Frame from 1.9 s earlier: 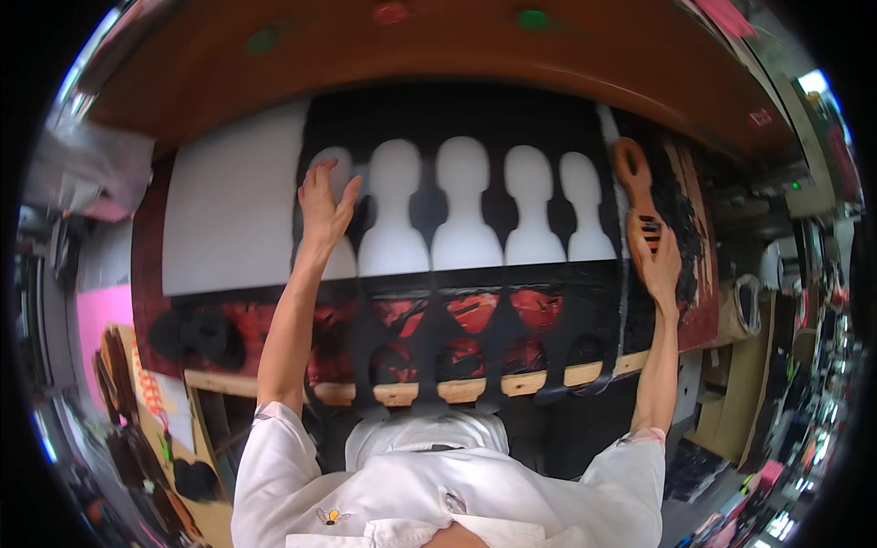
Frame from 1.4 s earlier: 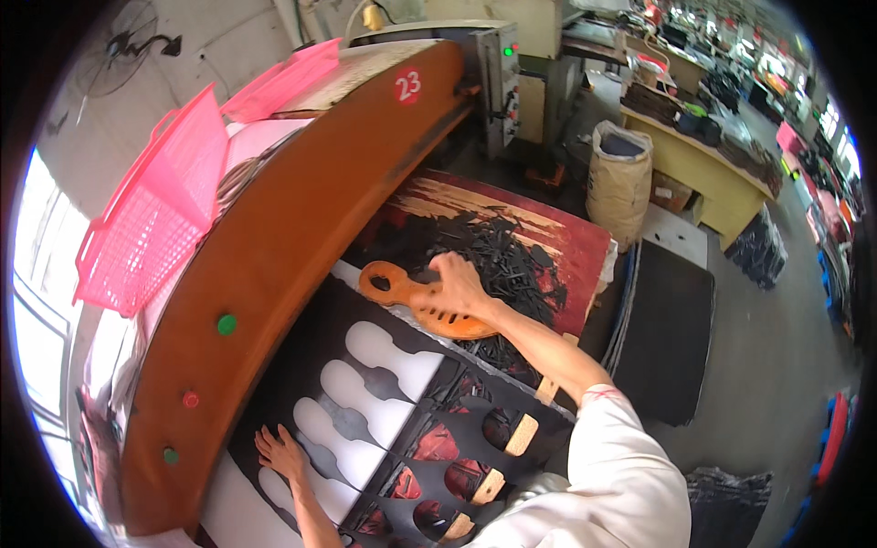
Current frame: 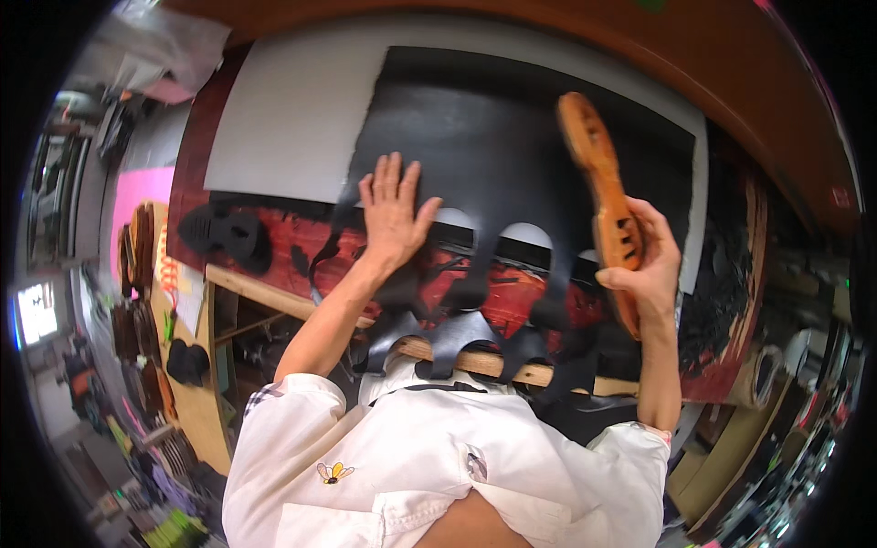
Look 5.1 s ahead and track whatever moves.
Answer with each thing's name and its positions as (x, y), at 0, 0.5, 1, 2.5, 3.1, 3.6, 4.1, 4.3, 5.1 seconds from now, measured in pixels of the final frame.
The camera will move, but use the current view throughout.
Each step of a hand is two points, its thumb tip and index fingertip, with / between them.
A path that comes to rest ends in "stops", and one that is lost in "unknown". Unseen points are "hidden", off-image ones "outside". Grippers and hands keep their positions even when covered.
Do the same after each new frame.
orange sole-shaped cutting die: (607, 205) (482, 128) (473, 146) (473, 146) (473, 146) (432, 223) (463, 230) (466, 227) (518, 246)
black leather sheet with cutouts: (507, 199) (470, 352) stops
black slotted leather cutout: hidden hidden hidden hidden hidden hidden (410, 291) (410, 289) (353, 429)
red sliding press table with wooden handle: (459, 281) (459, 281) (459, 281) (474, 266) (443, 327) (409, 406) stops
left hand: (435, 201)/(414, 163) (451, 211)/(418, 174) (438, 206)/(411, 173) (439, 312)/(429, 306) (415, 342)/(403, 350) (392, 326)/(387, 304) (412, 306)/(417, 282) (385, 308)/(375, 298) (465, 365)/(466, 357)
right hand: (600, 272)/(625, 197) (454, 170)/(459, 108) (502, 226)/(536, 174) (482, 322)/(497, 332) (456, 381)/(470, 388) (414, 330)/(409, 263) (437, 344)/(429, 255) (453, 346)/(436, 250) (495, 346)/(503, 284)

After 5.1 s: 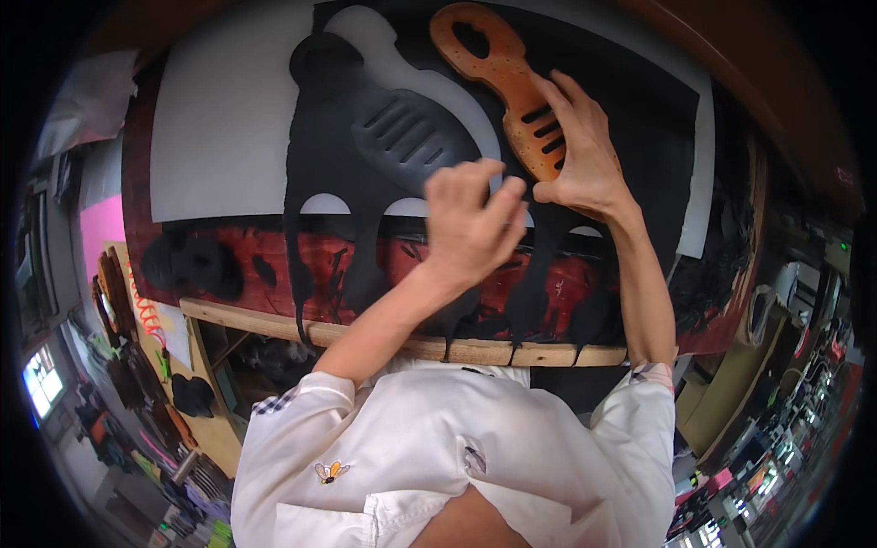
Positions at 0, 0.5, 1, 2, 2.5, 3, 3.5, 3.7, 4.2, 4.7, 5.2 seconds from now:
orange sole-shaped cutting die: (523, 107) (526, 105) (526, 105) (526, 105) (479, 163) (484, 228) (499, 235) (504, 243) (562, 277) stops
black slotted leather cutout: hidden hidden hidden hidden hidden hidden (486, 306) (479, 302) (405, 338) stops
red sliding press table with wooden handle: (445, 274) (468, 269) (481, 243) (468, 221) (445, 358) (445, 358) (445, 358) (445, 358) (445, 358) (445, 358) (474, 336)
left hand: (510, 206)/(515, 182) (519, 177)/(513, 171) (130, 107)/(103, 138) (471, 311)/(462, 319) (475, 314)/(463, 305) (461, 347)/(462, 330) (501, 330)/(489, 292) (459, 318)/(448, 308) (438, 360)/(420, 349) (533, 349)/(525, 350) (524, 342)/(516, 344)
right hand: (539, 181)/(545, 85) (509, 333)/(527, 342) (508, 311)/(527, 319) (509, 313)/(526, 326) (491, 295)/(525, 252) (489, 349)/(474, 273) (524, 349)/(491, 260) (526, 352)/(495, 261) (560, 356)/(565, 305) (529, 387)/(547, 390) (483, 406)/(501, 409)

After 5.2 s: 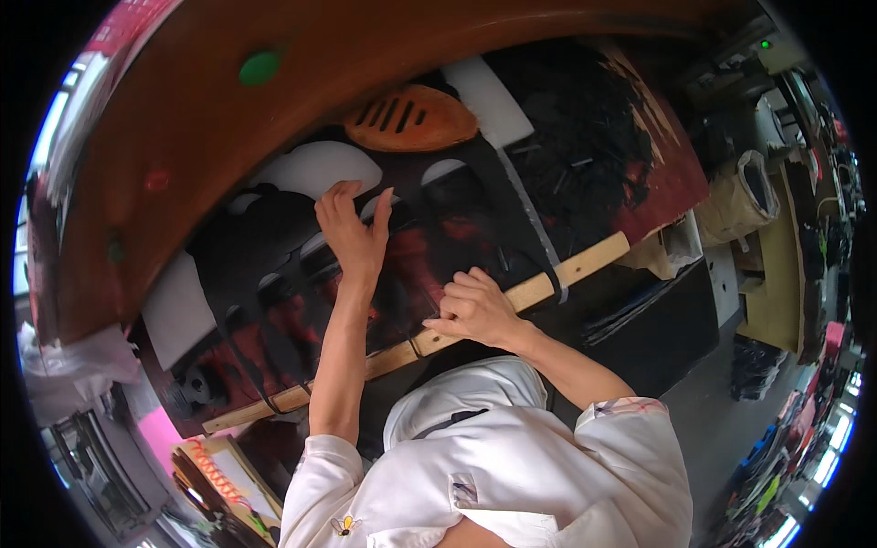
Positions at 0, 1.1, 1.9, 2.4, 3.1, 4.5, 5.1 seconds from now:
orange sole-shaped cutting die: (400, 118) (400, 118) (400, 118) (425, 209) (510, 264) (639, 298) (594, 213)
black slotted leather cutout: hidden hidden hidden hidden (490, 296) (309, 367) (318, 365)
red sliding press table with wooden handle: (411, 274) (399, 254) (408, 281) (440, 365) stops
left hand: (387, 189)/(365, 183) (388, 299)/(346, 275) (448, 352)/(436, 357) (467, 318)/(446, 294) (528, 379)/(481, 343) (318, 398)/(310, 398) (344, 386)/(328, 387)
right hand: (433, 327)/(459, 321) (426, 307)/(438, 302) (454, 345)/(475, 350) (484, 274)/(443, 208) (554, 352)/(504, 265) (650, 326)/(684, 238) (614, 166)/(610, 154)

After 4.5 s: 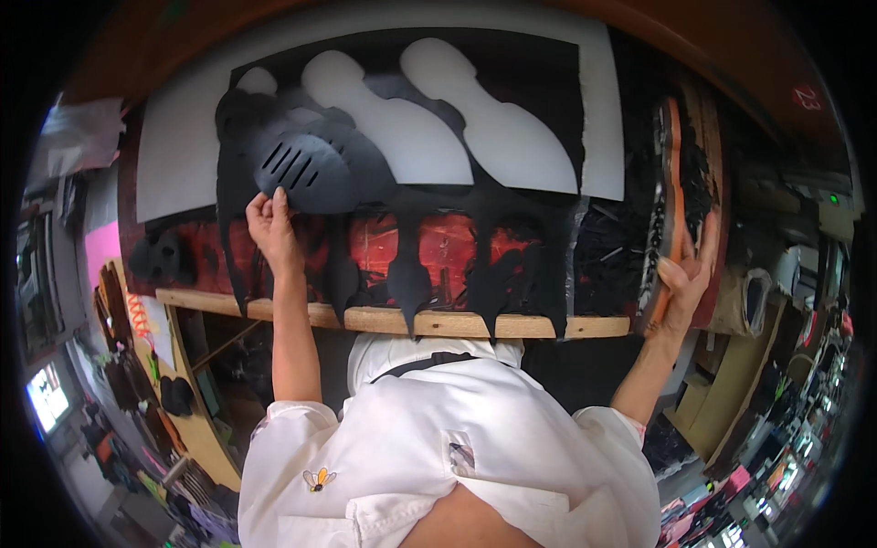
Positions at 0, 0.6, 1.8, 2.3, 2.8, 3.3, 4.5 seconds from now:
orange sole-shaped cutting die: (666, 212) (634, 156) (614, 151) (614, 151) (614, 151) (614, 151) hidden
black slotted leather cutout: (265, 159) (265, 159) (267, 165) (280, 154) (272, 122) (351, 120) hidden
black slotted leather cutout: (359, 171) hidden (273, 163) (285, 153) (284, 118) (366, 116) hidden
black slotted leather cutout: (290, 153) (305, 146) (253, 168) (272, 156) (256, 127) (348, 121) hidden
left hand: (278, 189)/(269, 189) (317, 178)/(297, 179) (276, 192)/(232, 159) (280, 190)/(279, 139) (277, 147)/(239, 98) (345, 142)/(328, 112) (207, 140)/(178, 130)
right hand: (661, 258)/(710, 212) (666, 141)/(666, 134) (683, 131)/(697, 115) (351, 152)/(340, 127) (322, 166)/(334, 88) (434, 65)/(408, 69) (519, 81)/(564, 70)

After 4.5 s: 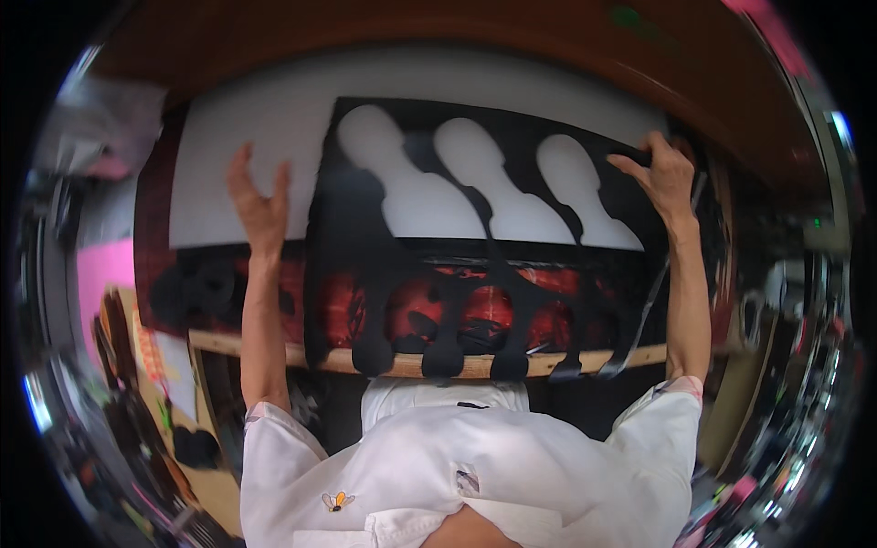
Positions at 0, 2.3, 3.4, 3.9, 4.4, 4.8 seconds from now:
black leather sheet with cutouts: (486, 240) outside (544, 488) stops
left hand: (285, 166)/(248, 146) outside (558, 445)/(550, 445) (536, 402)/(533, 400) (602, 459)/(597, 458) (584, 445)/(579, 447)
right hand: (614, 159)/(646, 153) outside (554, 511)/(546, 507) (622, 456)/(622, 456) (655, 409)/(652, 410) (663, 400)/(654, 406)

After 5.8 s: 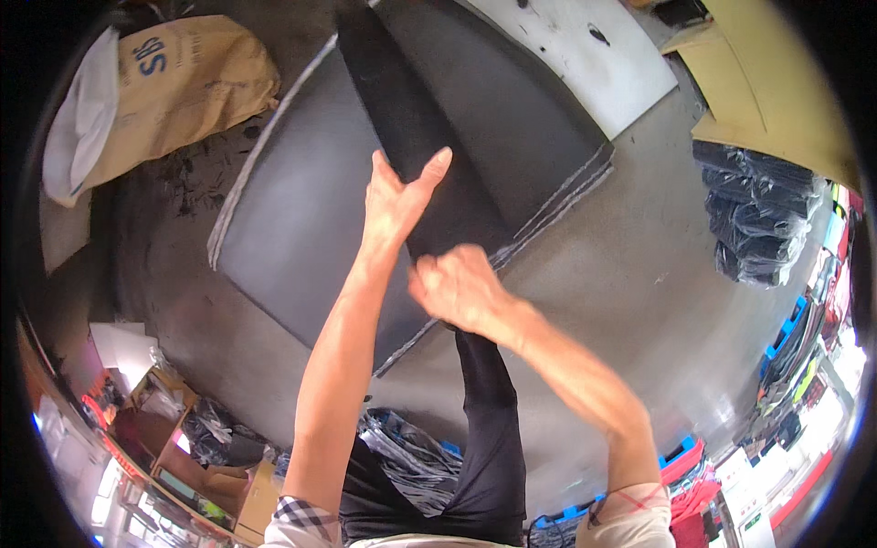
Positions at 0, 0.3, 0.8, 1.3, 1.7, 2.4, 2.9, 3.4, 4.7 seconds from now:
uncut black leather sheet: (425, 158) (310, 257) (186, 405) outside outside (70, 299) (75, 307) (87, 269) (61, 250)
left hand: (426, 165)/(396, 158) (288, 401)/(275, 380) unknown
right hand: (415, 278)/(430, 283) (331, 471)/(349, 472) outside unknown

